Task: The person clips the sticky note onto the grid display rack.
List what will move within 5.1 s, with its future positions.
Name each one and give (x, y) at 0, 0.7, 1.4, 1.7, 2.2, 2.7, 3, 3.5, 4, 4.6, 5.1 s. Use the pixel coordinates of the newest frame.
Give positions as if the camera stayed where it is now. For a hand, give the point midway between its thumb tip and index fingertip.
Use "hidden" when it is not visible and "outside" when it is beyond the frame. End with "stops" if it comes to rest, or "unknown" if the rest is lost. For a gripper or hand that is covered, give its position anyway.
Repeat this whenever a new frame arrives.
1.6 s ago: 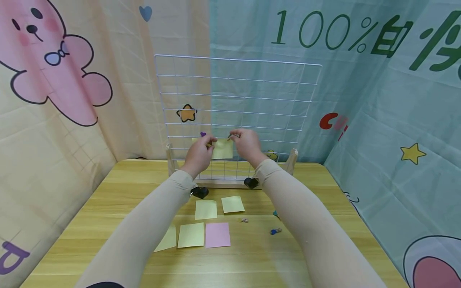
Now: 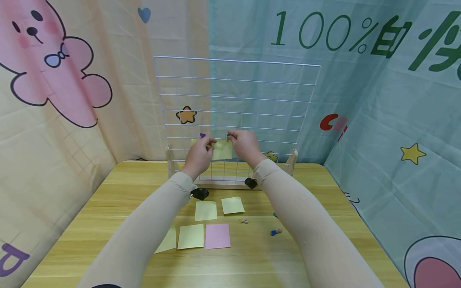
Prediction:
left hand: (214, 145) (213, 145) (212, 145) (213, 146) (213, 146) (211, 148) (207, 150) (196, 159) (191, 167) (192, 176) (195, 183)

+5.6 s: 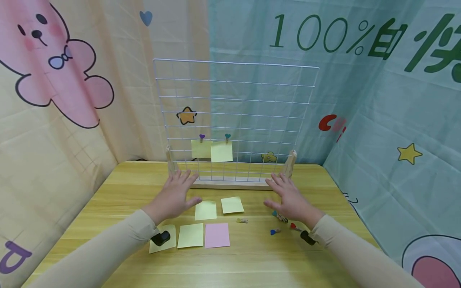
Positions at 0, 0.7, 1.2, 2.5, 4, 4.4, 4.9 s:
left hand: (198, 187) (200, 193) (201, 195) (203, 202) unknown
right hand: (264, 191) (266, 195) (268, 199) (273, 207) (288, 219) (289, 221) (291, 224)

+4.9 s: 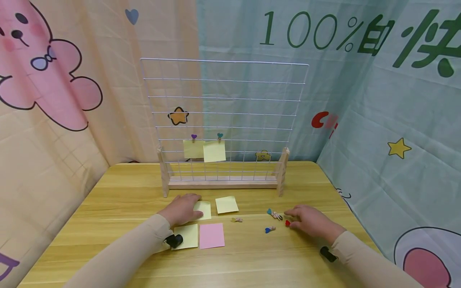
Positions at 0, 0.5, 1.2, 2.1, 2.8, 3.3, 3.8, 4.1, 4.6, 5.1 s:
yellow sticky note: (202, 210) (202, 210) (202, 210) (201, 208) (200, 202) (204, 196) (210, 192) (213, 189) (217, 186) (221, 184)
red heart clothespin: (288, 223) (288, 223) (290, 223) (292, 222) (294, 221) (294, 214) (291, 211) (289, 210) (286, 207) (282, 203)
left hand: (199, 207) (199, 208) (199, 208) (195, 202) (195, 196) (197, 190) (202, 186) (205, 183) (209, 179) (213, 176)
right hand: (286, 222) (287, 225) (289, 228) (292, 227) (292, 224) (292, 220) (288, 214) (286, 211) (283, 209) (280, 205)

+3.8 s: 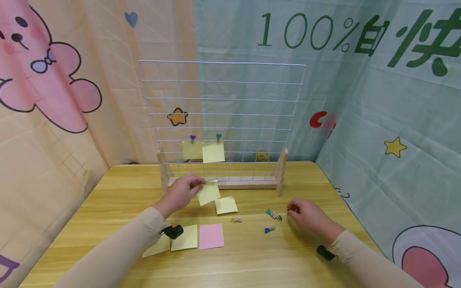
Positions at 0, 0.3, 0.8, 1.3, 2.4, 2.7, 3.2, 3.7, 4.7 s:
yellow sticky note: (209, 193) (212, 189) (216, 187) (220, 185) (228, 171) (230, 167) (230, 163) (231, 161) (232, 155)
red heart clothespin: (290, 211) (288, 210) (285, 207) (281, 203) (270, 186) (266, 178) (262, 169) (259, 164) (250, 156)
left hand: (201, 187) (204, 184) (209, 179) (212, 177) (220, 165) (221, 162) (222, 157) (222, 155) (223, 149)
right hand: (287, 214) (285, 211) (282, 208) (279, 205) (270, 186) (266, 179) (261, 169) (257, 164) (251, 156)

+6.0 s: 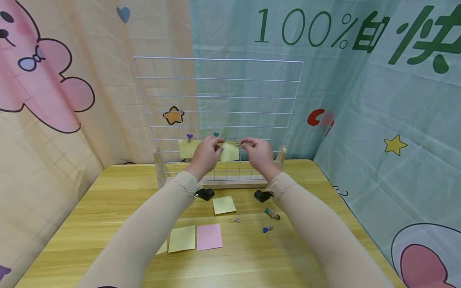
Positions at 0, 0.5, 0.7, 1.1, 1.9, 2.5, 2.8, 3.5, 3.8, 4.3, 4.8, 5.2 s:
right hand: (238, 143) (235, 140) (234, 138) (233, 138) stops

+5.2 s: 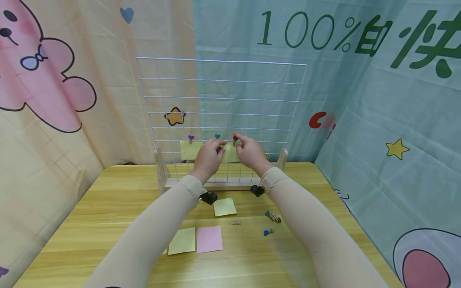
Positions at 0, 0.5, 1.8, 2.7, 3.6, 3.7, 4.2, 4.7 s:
left hand: (224, 147) (224, 147) (215, 157) (192, 180) (183, 196) (182, 197) (179, 203) unknown
right hand: (232, 138) (231, 137) (232, 139) (250, 164) (264, 185) (264, 186) (266, 190) (267, 195)

